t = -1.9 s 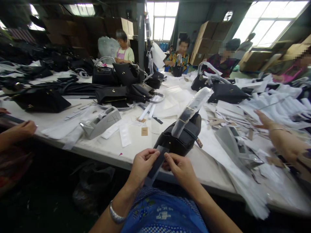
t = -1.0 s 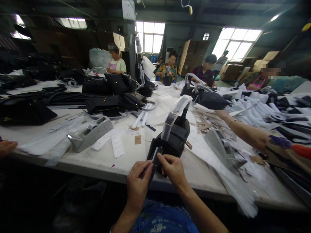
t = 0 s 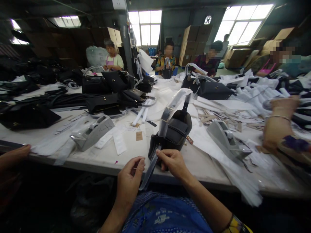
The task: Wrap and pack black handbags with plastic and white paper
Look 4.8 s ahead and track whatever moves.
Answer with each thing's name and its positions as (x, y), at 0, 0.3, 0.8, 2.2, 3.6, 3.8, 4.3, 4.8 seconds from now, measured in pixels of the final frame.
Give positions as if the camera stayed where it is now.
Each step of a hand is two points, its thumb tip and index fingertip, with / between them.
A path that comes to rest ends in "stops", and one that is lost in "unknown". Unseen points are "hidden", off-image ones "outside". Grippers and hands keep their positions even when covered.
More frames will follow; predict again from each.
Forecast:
black handbag with wrapped handle: (173, 133) (169, 134) (166, 139) (171, 140) (172, 139) (173, 140) (173, 142) (172, 144)
clear plastic strap sleeve: (150, 170) (156, 157) (156, 157) (156, 160) (159, 163) (160, 162) (162, 165) hidden
left hand: (143, 163)/(145, 162) (159, 163)/(154, 161) (159, 166)/(152, 162) (157, 166)/(154, 164) (156, 165)/(157, 174) (156, 166)/(159, 174) (159, 167)/(162, 172) (170, 160)/(154, 141)
right hand: (157, 150)/(157, 162) (162, 154)/(162, 165) (239, 140)/(237, 146) (156, 158)/(157, 169) (158, 172)/(152, 163) (154, 174)/(150, 164) (160, 163)/(154, 163) (169, 176)/(166, 178)

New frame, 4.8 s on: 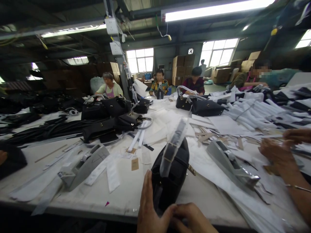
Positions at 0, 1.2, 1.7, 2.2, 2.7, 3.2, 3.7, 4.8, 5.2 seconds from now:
black handbag with wrapped handle: (171, 172) (208, 100) stops
black handbag with wrapped handle: (129, 121) (135, 118) (135, 115) (132, 112) (168, 176) (168, 178) stops
bunch of translucent plastic sleeves: (113, 177) (113, 177) (113, 177) (113, 177) (113, 177) (113, 177) (111, 173) (119, 173) (108, 197)
left hand: (167, 198)/(148, 173) (154, 122)/(152, 120) (134, 111)/(132, 112) (131, 86)/(131, 88) (163, 180)/(167, 181) (108, 171)/(101, 169) (110, 183)/(115, 177) (114, 175)/(115, 178) (112, 190)/(113, 195)

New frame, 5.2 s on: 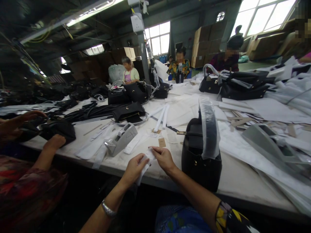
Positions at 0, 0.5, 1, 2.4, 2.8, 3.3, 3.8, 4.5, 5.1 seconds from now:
bunch of translucent plastic sleeves: (146, 163) (145, 164) (141, 163) (146, 161) (145, 149) (147, 150) stops
clear plastic strap sleeve: hidden hidden hidden hidden hidden hidden (142, 142) (189, 222) (183, 224)
left hand: (149, 158)/(149, 163) (149, 157)/(150, 162) (145, 155)/(146, 160) (151, 152)/(148, 159) (147, 144)/(146, 150) (151, 139)/(147, 138) (145, 131)/(139, 125) (191, 209)/(181, 188) (183, 216)/(172, 191)
right hand: (150, 149)/(149, 149) (147, 149)/(147, 150) (146, 148)/(145, 148) (148, 146)/(148, 144) (153, 155)/(153, 143) (221, 202)/(218, 211) (220, 209)/(212, 201) (213, 201)/(210, 192) (198, 204)/(198, 207)

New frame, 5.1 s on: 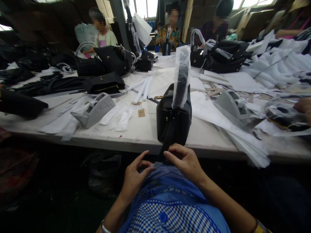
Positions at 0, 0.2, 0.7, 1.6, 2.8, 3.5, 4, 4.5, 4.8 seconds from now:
black handbag with wrapped handle: (174, 118) (174, 117) (175, 117) (175, 110) (174, 115) (174, 116) (172, 118) (174, 118) (175, 118)
clear plastic strap sleeve: (154, 172) (155, 171) (157, 169) (167, 142) (167, 138) (165, 135) (164, 136) (165, 137) (166, 138)
left hand: (154, 166)/(147, 151) (155, 164)/(149, 149) (158, 160)/(153, 146) (164, 130)/(159, 123) (161, 153)/(165, 144) (168, 143)/(162, 140) (166, 143)/(159, 140) unknown
right hand: (165, 153)/(165, 155) (164, 152)/(166, 155) (166, 151)/(167, 153) (170, 131)/(168, 135) (171, 125)/(171, 138) (252, 106)/(252, 106) (278, 101)/(266, 108) (258, 125)/(255, 130) (202, 139)/(196, 142)

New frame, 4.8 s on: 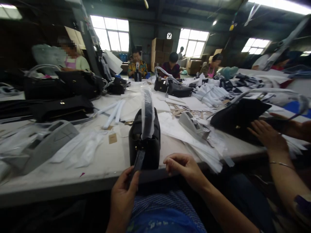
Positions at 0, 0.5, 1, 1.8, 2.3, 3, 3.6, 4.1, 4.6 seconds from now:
clear plastic strap sleeve: (138, 164) (137, 165) (140, 170) (142, 169) (144, 169) (140, 173) (138, 168) hidden hidden
left hand: (139, 172)/(136, 167) (137, 175)/(138, 171) (140, 178)/(142, 182) (140, 178)/(143, 187) (141, 179)/(145, 182) (137, 174)/(141, 168) (125, 164)/(129, 158) (134, 163)/(123, 152) (134, 164)/(137, 164)
right hand: (167, 160)/(165, 163) (135, 166)/(139, 175) (143, 169)/(141, 176) (143, 173)/(135, 168) (133, 177)/(128, 169) (156, 156)/(153, 157) (140, 60)/(139, 80) (131, 71)/(137, 81) (139, 173)/(143, 178)

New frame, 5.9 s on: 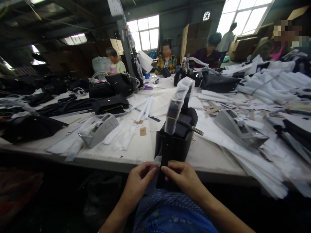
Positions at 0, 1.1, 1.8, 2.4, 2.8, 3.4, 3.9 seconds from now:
black handbag with wrapped handle: (176, 136) (173, 138) (175, 136) (173, 131) (169, 131) (172, 133) (173, 134)
clear plastic strap sleeve: (154, 173) (145, 192) (163, 166) (161, 164) (157, 162) (160, 158) (163, 155)
left hand: (157, 167)/(159, 165) (148, 187)/(146, 184) (163, 151)/(163, 150) (160, 153)/(161, 152) (155, 152)/(155, 149) (158, 158)/(160, 152) (161, 162)/(165, 152)
right hand: (162, 167)/(164, 180) (160, 162)/(161, 175) (171, 157)/(168, 157) (163, 150)/(163, 154) (158, 148)/(158, 153) (160, 147)/(163, 159) (161, 149)/(164, 162)

